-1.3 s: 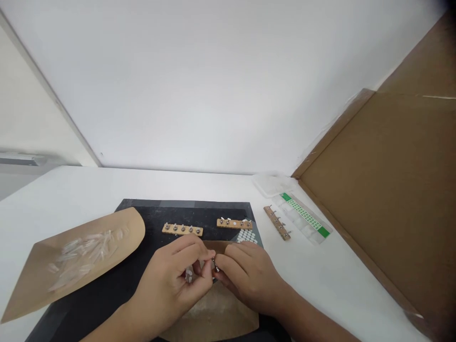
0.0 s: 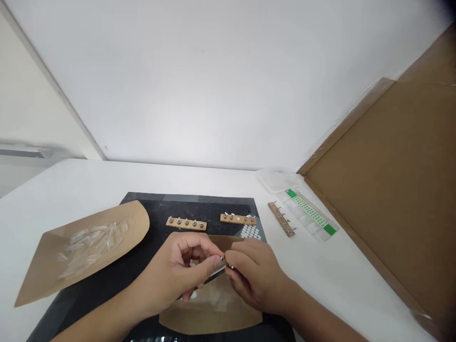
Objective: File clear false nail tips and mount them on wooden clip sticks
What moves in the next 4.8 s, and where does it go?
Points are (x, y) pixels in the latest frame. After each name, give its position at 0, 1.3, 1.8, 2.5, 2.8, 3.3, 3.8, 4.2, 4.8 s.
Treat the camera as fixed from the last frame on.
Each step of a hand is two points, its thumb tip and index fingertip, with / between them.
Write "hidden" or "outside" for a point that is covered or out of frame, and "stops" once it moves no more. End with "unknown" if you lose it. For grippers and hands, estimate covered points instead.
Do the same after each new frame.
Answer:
metal nail stand with clear tip: (224, 259) (229, 267) (226, 271) (227, 275) (229, 274) (228, 274) (226, 278) (224, 272) (222, 270)
left hand: (228, 260)/(221, 266) (218, 272)/(230, 272) (221, 269)/(223, 276) (219, 276)/(224, 285) (220, 286)/(229, 282) (216, 272)/(228, 277) (216, 276)/(224, 284) (215, 269)/(227, 274) (212, 270)/(219, 278)
right hand: (228, 265)/(227, 272) (230, 272)/(225, 284) (233, 270)/(238, 289) (231, 269)/(234, 288) (232, 265)/(236, 291) (232, 268)/(238, 287) (231, 274)/(234, 292) (229, 268)/(229, 283) (225, 271)/(226, 284)

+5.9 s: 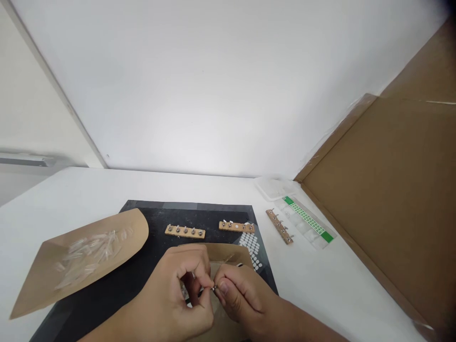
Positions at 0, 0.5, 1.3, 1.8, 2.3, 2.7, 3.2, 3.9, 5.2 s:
metal nail stand with clear tip: (214, 287) (222, 275) (222, 294) (221, 291) (222, 281) (221, 266) (239, 225) stops
left hand: (204, 290)/(203, 293) (216, 278)/(215, 281) (220, 299)/(219, 295) (213, 296)/(216, 296) (214, 277)/(219, 284) (213, 264)/(224, 267) (202, 252)/(217, 248) (186, 240)/(185, 207) (165, 222)/(178, 227)
right hand: (219, 281)/(228, 305) (226, 266)/(232, 295) (228, 285)/(236, 305) (226, 282)/(234, 303) (224, 270)/(233, 293) (222, 264)/(216, 279) (242, 225)/(237, 223) (241, 222)/(237, 223) (241, 223)/(240, 218)

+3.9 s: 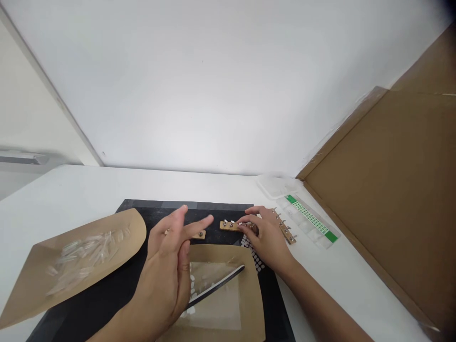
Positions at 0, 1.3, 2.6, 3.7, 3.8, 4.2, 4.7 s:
left hand: (185, 244)/(183, 210) (163, 224)/(176, 229) (169, 225)/(165, 232) (177, 228)/(179, 234) (177, 230)/(179, 235) (178, 228)/(181, 232) (179, 227)/(182, 229)
right hand: (242, 222)/(239, 223) (243, 224)/(242, 218) (265, 229)/(243, 228) (252, 232)/(239, 240) (251, 233)/(239, 240) (244, 237)/(235, 247) (243, 239)/(234, 250)

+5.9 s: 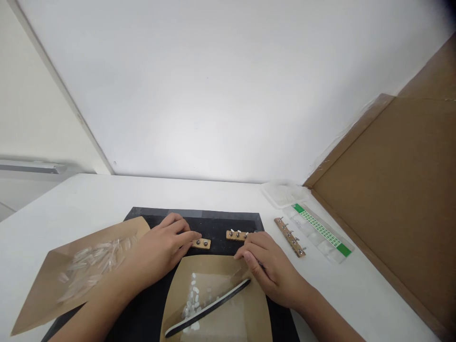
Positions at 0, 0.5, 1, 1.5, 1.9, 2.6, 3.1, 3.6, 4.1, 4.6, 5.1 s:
left hand: (191, 240)/(199, 239) (193, 241)/(204, 241) (185, 241)/(209, 240) (190, 241)/(206, 233) (189, 240)/(202, 228) (191, 238)/(189, 243) (191, 237)/(188, 243) (182, 237)/(177, 242) (182, 235)/(178, 244) (181, 236)/(177, 246) (176, 231)/(174, 236)

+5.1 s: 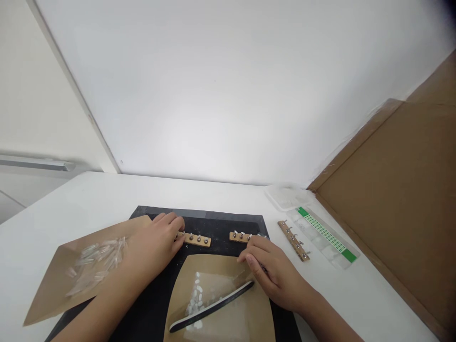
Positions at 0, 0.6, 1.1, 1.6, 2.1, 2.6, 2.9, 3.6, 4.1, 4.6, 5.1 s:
left hand: (181, 231)/(179, 235) (178, 231)/(174, 235) (174, 230)/(174, 232) (173, 231)/(171, 239) (173, 232)/(170, 241) (178, 234)/(178, 243) (178, 235)/(173, 250) (180, 235)/(177, 243) (189, 236)/(185, 248) (189, 235)/(186, 245) (192, 240)/(198, 241)

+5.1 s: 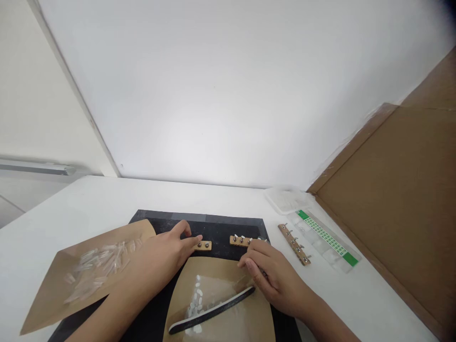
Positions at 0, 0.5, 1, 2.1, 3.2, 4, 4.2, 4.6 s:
metal nail stand with clear tip: (207, 245) (207, 245) (207, 245) (202, 244) (228, 270) (236, 295) (238, 297) (239, 301)
left hand: (191, 245)/(198, 245) (188, 246)/(198, 242) (185, 247)/(209, 241) (200, 247)/(199, 250) (224, 265)/(223, 265) (235, 289)/(232, 314) (235, 285)/(227, 312) (241, 309)/(238, 305)
right hand: (248, 260)/(241, 271) (248, 260)/(241, 270) (248, 260)/(242, 271) (248, 260)/(241, 271) (245, 285)/(235, 285) (246, 303)/(253, 339) (246, 302)/outside (247, 303)/outside

